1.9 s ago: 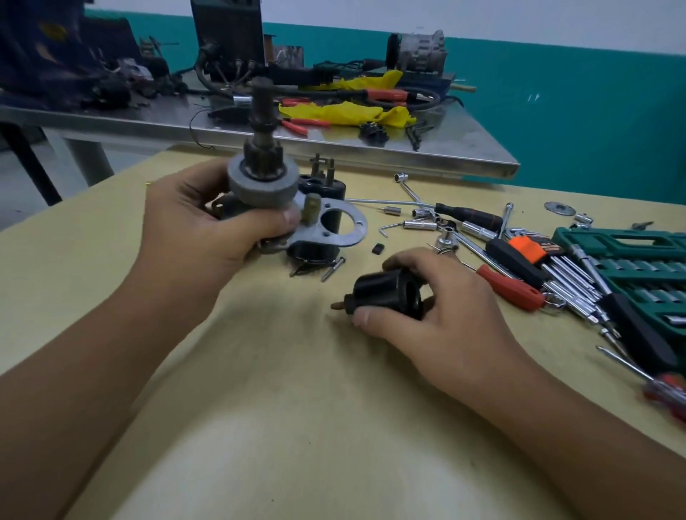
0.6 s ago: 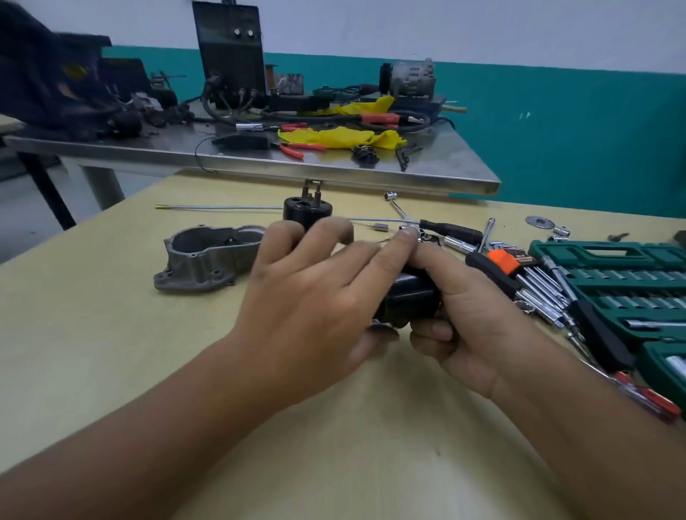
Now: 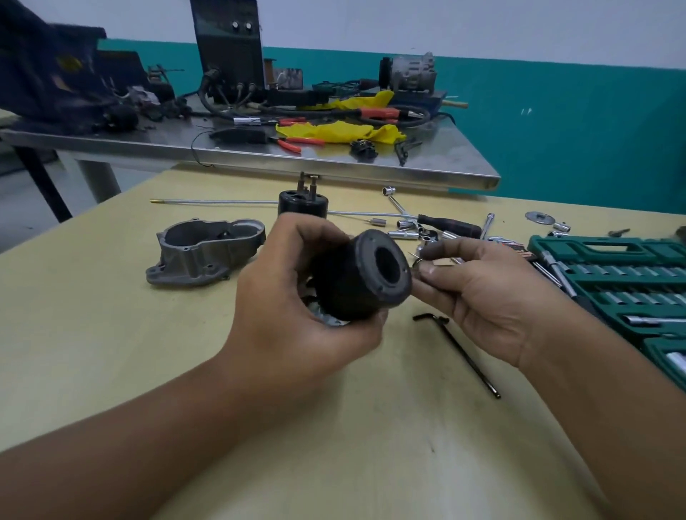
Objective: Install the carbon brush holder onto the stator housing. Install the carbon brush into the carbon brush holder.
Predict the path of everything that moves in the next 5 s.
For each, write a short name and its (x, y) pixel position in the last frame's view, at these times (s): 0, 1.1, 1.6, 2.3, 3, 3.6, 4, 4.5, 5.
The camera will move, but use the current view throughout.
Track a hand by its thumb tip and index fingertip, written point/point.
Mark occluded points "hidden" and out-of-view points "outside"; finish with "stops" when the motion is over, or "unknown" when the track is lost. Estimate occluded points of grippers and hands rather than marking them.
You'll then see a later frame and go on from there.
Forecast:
black cylindrical solenoid: (360, 277) (326, 274) (327, 275) (327, 275) (332, 279) (332, 280) (327, 273) (319, 268) (316, 262)
small screw: (419, 263) hidden (349, 293) hidden hidden hidden hidden (366, 260) (369, 257)
left hand: (388, 310)/(346, 240) (381, 304)/(333, 233) (366, 288)/(330, 233) (360, 286)/(329, 234) (343, 270)/(329, 233) (342, 272)/(329, 231) (390, 308)/(336, 229) (380, 304)/(325, 225) (382, 322)/(322, 204)
right hand: (418, 273)/(415, 257) (379, 263)/(369, 250) (352, 297)/(356, 289) (349, 285)/(355, 288) (351, 281)/(366, 296) (349, 278)/(366, 295) (375, 250)/(381, 262) (373, 266)/(369, 250) (369, 264)/(374, 251)

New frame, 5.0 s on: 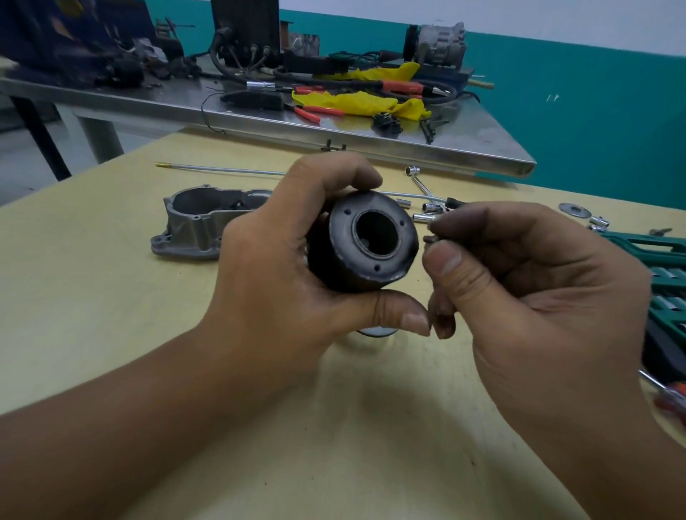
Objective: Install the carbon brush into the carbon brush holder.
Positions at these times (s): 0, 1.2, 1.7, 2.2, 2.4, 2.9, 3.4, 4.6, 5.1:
black cylindrical solenoid: (362, 241) hidden (371, 270) (371, 267) (366, 265) (293, 323) (296, 326) (251, 307) (243, 300)
pinion drive shaft assembly with mounting plate: (375, 332) (375, 332) (375, 332) (375, 332) (375, 332) (375, 332) (375, 332) (304, 284) (305, 264)
small screw: (431, 239) (414, 249) hidden hidden hidden hidden hidden hidden hidden
right hand: (427, 248)/(441, 232) (419, 253)/(428, 248) (427, 241)/(428, 261) (425, 248)/(428, 252) (448, 228)/(441, 230) (393, 280)/(394, 303) (397, 275)/(399, 286) (312, 293)/(326, 294) (324, 263)/(340, 284)

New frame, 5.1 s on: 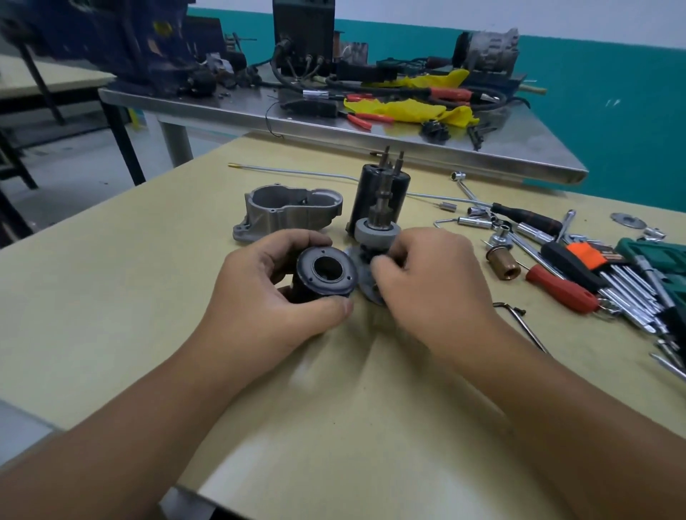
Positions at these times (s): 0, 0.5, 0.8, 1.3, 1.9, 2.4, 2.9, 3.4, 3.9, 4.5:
black cylindrical solenoid: (322, 276) (333, 286) (356, 270) (423, 225) (411, 253) (362, 232) (363, 245) (363, 250) (373, 249) (377, 245)
pinion drive shaft assembly with mounting plate: (375, 249) (376, 259) (396, 244) (447, 254) (444, 257) (419, 231) (410, 247) (399, 265) (406, 266) (409, 260)
left hand: (353, 307)/(334, 245) (376, 317)/(358, 246) (389, 276)/(367, 228) (463, 244)/(454, 196) (438, 271)/(446, 231) (384, 216)/(390, 195) (397, 235)/(404, 211) (386, 227)/(403, 212) (393, 217)/(407, 209) (396, 211)/(411, 207)
right hand: (381, 254)/(394, 273) (386, 241)/(396, 265) (389, 245)/(391, 278) (428, 246)/(442, 263) (413, 255)/(419, 267) (474, 232)/(473, 222) (425, 230)/(423, 197) (410, 254)/(405, 243) (417, 246)/(411, 241) (424, 234)/(422, 227)

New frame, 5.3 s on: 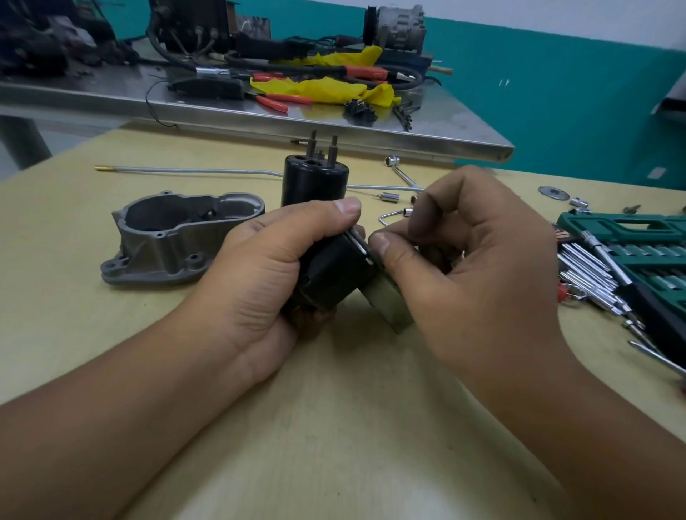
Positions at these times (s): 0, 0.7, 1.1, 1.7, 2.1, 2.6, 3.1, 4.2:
black cylindrical solenoid: (334, 269) (333, 270) (328, 280) (307, 285) (316, 284) (318, 286) (321, 269) (359, 250)
pinion drive shaft assembly with mounting plate: (388, 294) (390, 292) (381, 301) (376, 316) (382, 315) (381, 313) (385, 283) (413, 281)
small screw: hidden hidden hidden hidden (362, 297) hidden hidden (428, 231)
left hand: (359, 213)/(364, 215) (370, 219)/(359, 221) (354, 258)/(361, 225) (352, 270)/(364, 225) (339, 249)/(365, 219) (341, 246)/(368, 226) (355, 226)/(354, 217) (380, 314)/(377, 215)
right hand: (377, 233)/(419, 231) (382, 245)/(397, 221) (381, 269)/(384, 263) (352, 298)/(365, 277) (361, 286)/(396, 270) (364, 279)/(377, 277) (361, 295)/(369, 271) (413, 240)/(424, 238)

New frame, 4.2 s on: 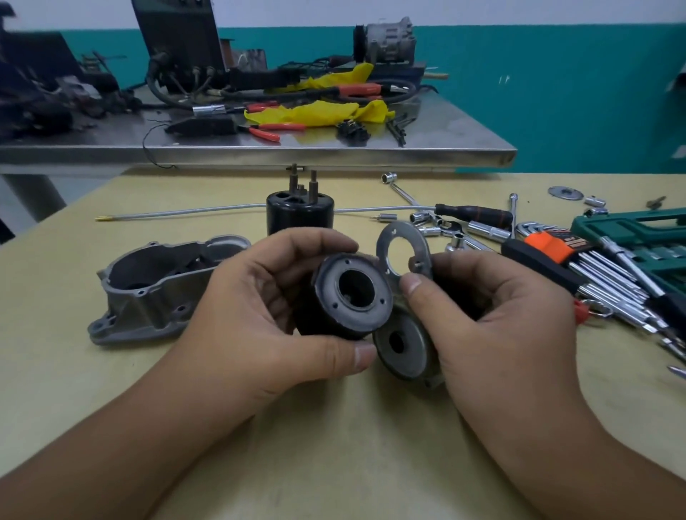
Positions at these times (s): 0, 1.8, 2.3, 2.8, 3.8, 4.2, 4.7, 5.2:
black cylindrical solenoid: (343, 296) (313, 275) (304, 281) (294, 288) (297, 295) (302, 298) (296, 310) (306, 333)
pinion drive shaft assembly with mounting plate: (407, 322) hidden (349, 374) (338, 392) (336, 405) (354, 425) (349, 433) (348, 435)
left hand: (371, 366)/(359, 255) (357, 328)/(322, 213) unknown

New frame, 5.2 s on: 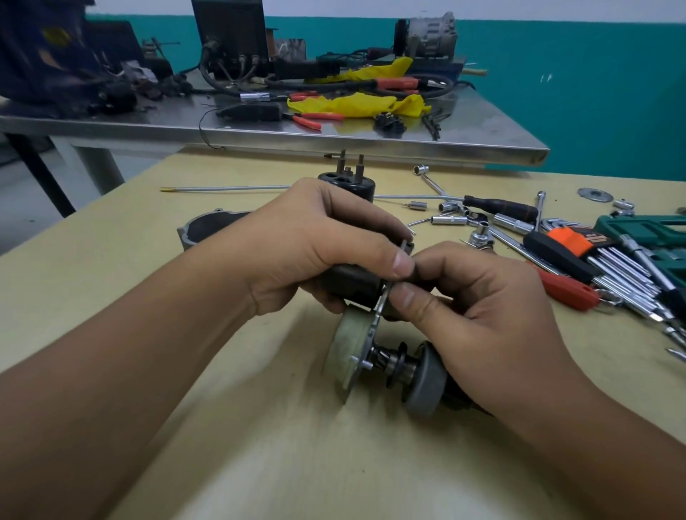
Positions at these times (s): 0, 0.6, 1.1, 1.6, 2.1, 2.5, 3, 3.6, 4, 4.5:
black cylindrical solenoid: (354, 281) (353, 273) (358, 259) (359, 251) (363, 248) (359, 250) (360, 249) (360, 245) stops
pinion drive shaft assembly with mounting plate: (382, 360) (386, 358) (374, 367) (384, 354) (386, 353) (384, 355) (385, 353) (390, 344) stops
left hand: (411, 274)/(414, 245) (376, 280)/(392, 228) (396, 287)/(395, 245) (402, 273)/(385, 231) (399, 285)/(398, 234) (400, 307)/(396, 232) (406, 302)/(395, 229) (414, 296)/(390, 225) (405, 298)/(391, 226) (405, 296)/(388, 225)
right hand: (389, 292)/(385, 283) (387, 290)/(392, 293) (387, 299)/(385, 292) (394, 279)/(384, 293) (400, 273)/(392, 288) (400, 281)/(390, 292) (401, 265)/(392, 292) (391, 281)/(395, 279) (395, 270)/(392, 283) (399, 272)/(392, 291)

